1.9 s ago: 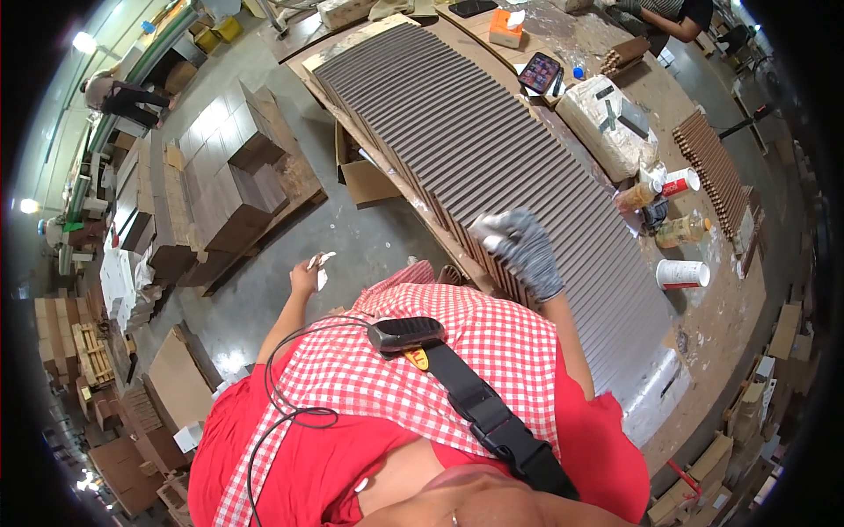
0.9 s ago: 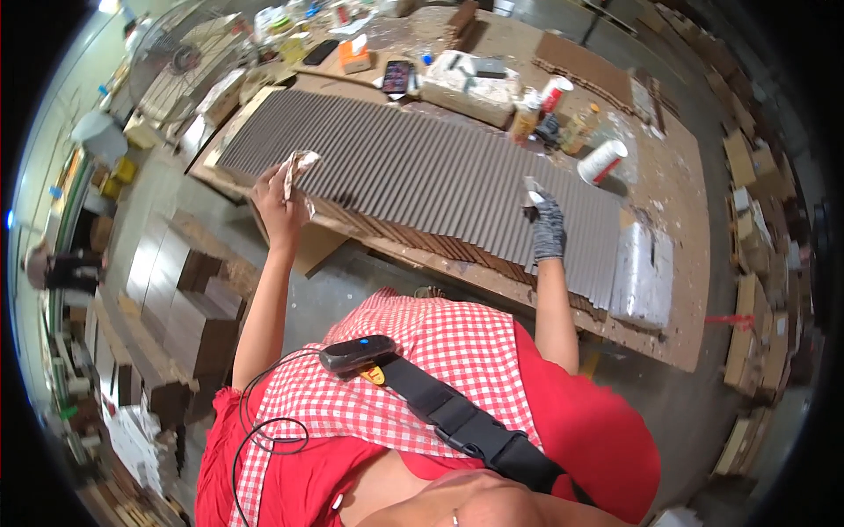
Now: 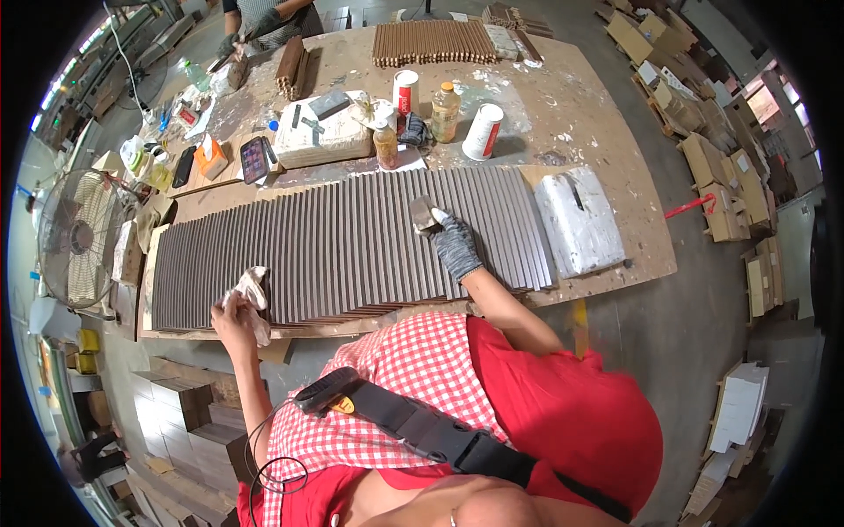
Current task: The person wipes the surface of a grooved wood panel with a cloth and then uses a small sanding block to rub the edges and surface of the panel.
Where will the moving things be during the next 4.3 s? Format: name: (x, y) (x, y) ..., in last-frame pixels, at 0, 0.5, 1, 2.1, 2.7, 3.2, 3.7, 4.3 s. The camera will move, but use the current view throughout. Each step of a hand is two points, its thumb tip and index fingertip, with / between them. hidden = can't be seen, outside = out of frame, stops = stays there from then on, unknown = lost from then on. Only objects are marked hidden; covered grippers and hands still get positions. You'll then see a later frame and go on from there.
small gray sanding block: (422, 213) (398, 221) (363, 241) (361, 240) (378, 247) (391, 246) (398, 252) (394, 254)
white Pepsi paper cup: (483, 132) (483, 132) (483, 132) (367, 232) (380, 219) (388, 222) (393, 226) (382, 219)
thin metal scraper blade: (575, 194) (575, 194) (575, 194) (575, 194) (574, 189) hidden hidden (481, 140)
left hand: (240, 309)/(234, 292) (312, 259)/(300, 233) (365, 251)/(356, 234) (368, 251)/(354, 230) (381, 262)/(369, 238) (392, 264)/(384, 239) (399, 268)/(389, 243) (392, 273)/(380, 247)
right hand: (438, 209)/(427, 207) (408, 225)/(400, 212) (422, 167)/(424, 150) (455, 199)/(458, 185) (585, 199)/(587, 210) (510, 141)/(506, 139) (489, 133)/(498, 140) (486, 133)/(493, 139)

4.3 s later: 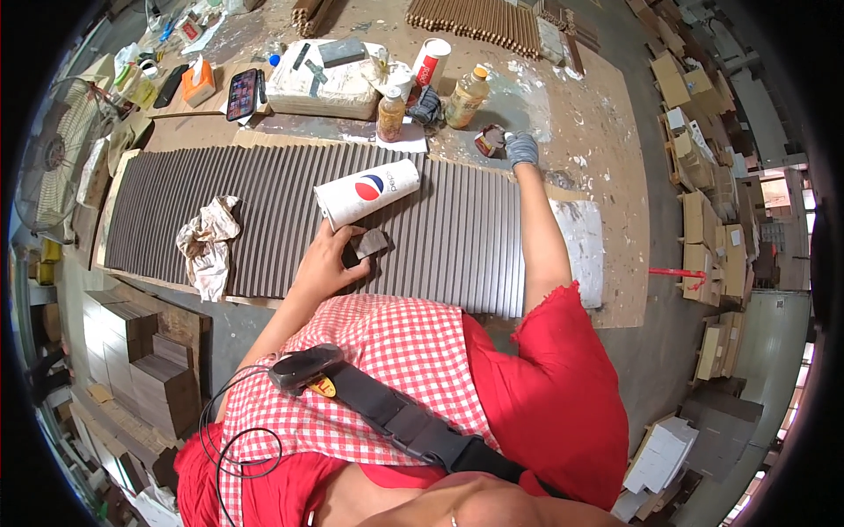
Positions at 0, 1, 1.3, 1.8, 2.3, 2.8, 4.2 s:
white Pepsi paper cup: (368, 191) (384, 190) (384, 188) (385, 187) (384, 187) (382, 187) (396, 187)
thin metal scraper blade: (500, 140) (515, 157) (450, 208) (388, 252) (390, 262) (395, 262) (394, 252)
right hand: (507, 133)/(512, 140) (534, 157)/(527, 156) (485, 204)/(474, 206) (416, 255)/(411, 240) (411, 273)/(406, 256) (423, 262)/(417, 249) (420, 263)/(416, 246)

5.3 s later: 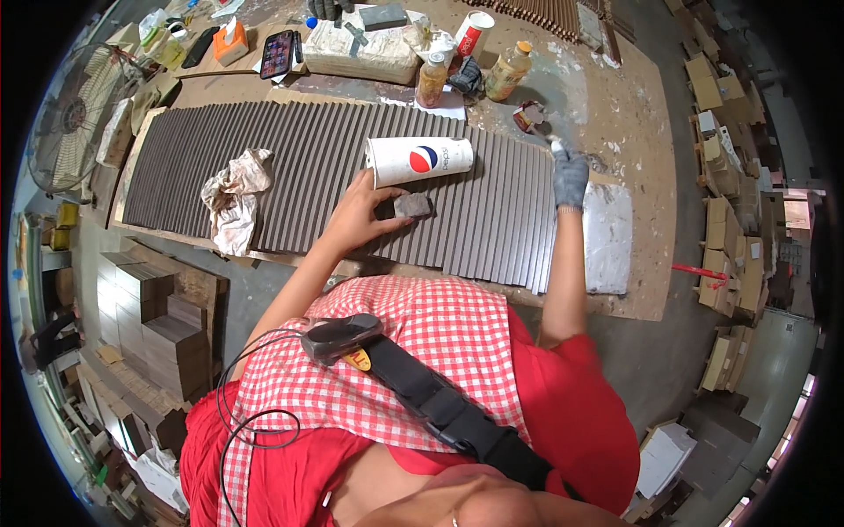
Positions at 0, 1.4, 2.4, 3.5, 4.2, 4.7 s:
thin metal scraper blade: (543, 133) (528, 171) (436, 217) (439, 203) (459, 203) (438, 204)
left hand: (403, 222)/(398, 192) (405, 221)/(404, 189) (413, 220)/(411, 191) (420, 214)/(418, 187) stops
right hand: (555, 148)/(552, 143) (545, 166)/(536, 165) (456, 234)/(452, 221) (462, 220)/(460, 205) (474, 191)/(469, 186) (457, 221)/(454, 207)

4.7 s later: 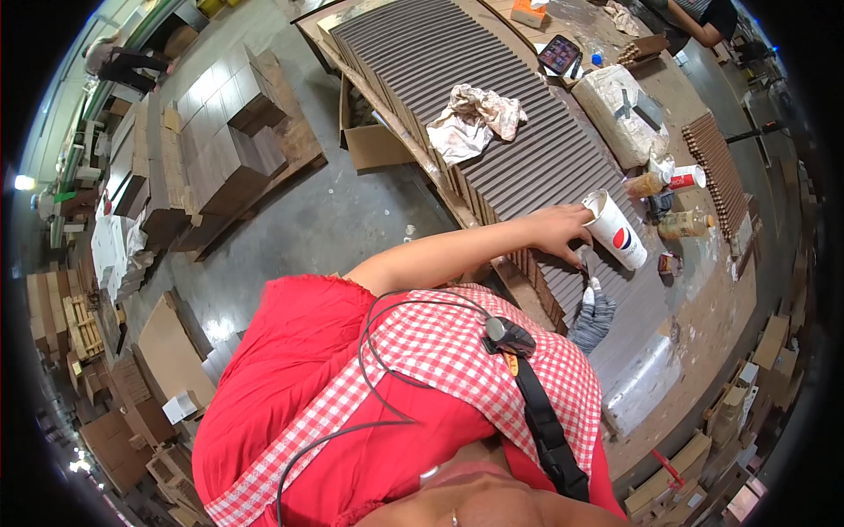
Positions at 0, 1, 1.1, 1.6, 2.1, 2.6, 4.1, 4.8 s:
white Pepsi paper cup: (615, 231) (615, 231) (612, 230) (611, 231) (612, 229) (611, 230) (659, 256) (686, 275)
thin metal scraper blade: (588, 269) (590, 273) (594, 276) (605, 273) (595, 273) (616, 293) (674, 373) (674, 373)
left hand: (576, 267)/(588, 245) (569, 261)/(581, 237) (568, 261)/(578, 235) (563, 254)/(577, 237) (565, 253)/(578, 233) (565, 255)/(577, 233) stops
right hand: (591, 292)/(596, 281) (592, 287)/(591, 277) (599, 286)/(596, 277) (598, 286)/(600, 276) (577, 294)/(584, 284) (605, 303)/(610, 297) (671, 296)/(671, 289) (693, 282)/(707, 295)

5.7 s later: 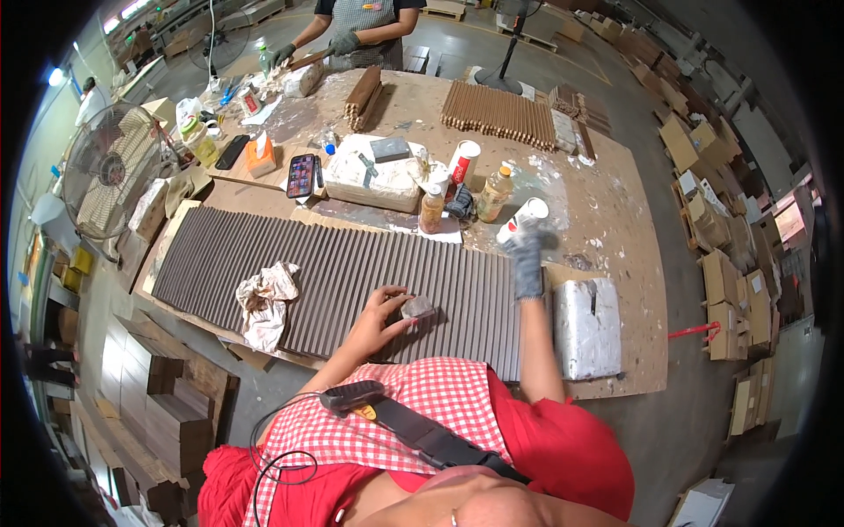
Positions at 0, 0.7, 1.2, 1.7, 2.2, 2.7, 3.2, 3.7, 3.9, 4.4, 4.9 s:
stained white cloth: (266, 303) (266, 303) (266, 295) (263, 290) (337, 253) (337, 250) (328, 272) (305, 353) (249, 308) (211, 268) (211, 272)
small gray sanding block: (419, 310) (406, 300) (463, 283) (462, 282) (460, 284) (463, 284) (469, 280) (468, 280) (467, 284) (470, 282) (360, 312)
left hand: (411, 325)/(411, 300) (402, 315)/(394, 294) (287, 293)/(266, 278) (269, 285)/(258, 269) (331, 258)/(328, 248) (335, 259)/(323, 240) (326, 281)/(328, 271) (302, 362)/(306, 360) (245, 315)/(250, 315) (216, 267)/(206, 265) (216, 268)/(205, 266)
right hand: (509, 233)/(519, 220) (412, 302)/(402, 299) (467, 277)/(463, 271) (468, 279)/(462, 274) (470, 281)/(463, 278) (472, 281)/(466, 274) (484, 275)/(471, 270) (481, 273)/(474, 266) (480, 276)/(473, 270) (480, 270)/(470, 270) (367, 322)/(362, 299)

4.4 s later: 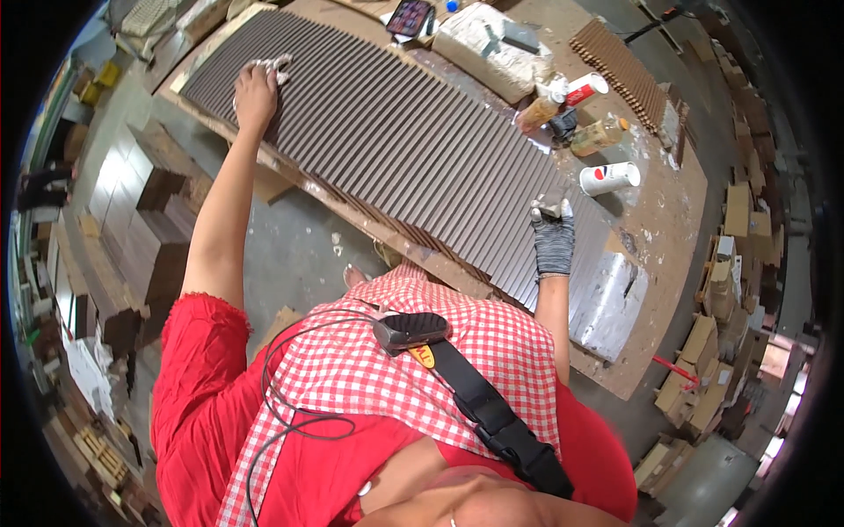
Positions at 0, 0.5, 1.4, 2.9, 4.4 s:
small gray sanding block: (547, 207) (436, 181) (383, 202) (476, 107) (388, 221)
right hand: (564, 203)/(552, 196) (441, 194)/(443, 167) (396, 223)/(389, 193) (477, 115)/(478, 102) (397, 242)/(388, 215)

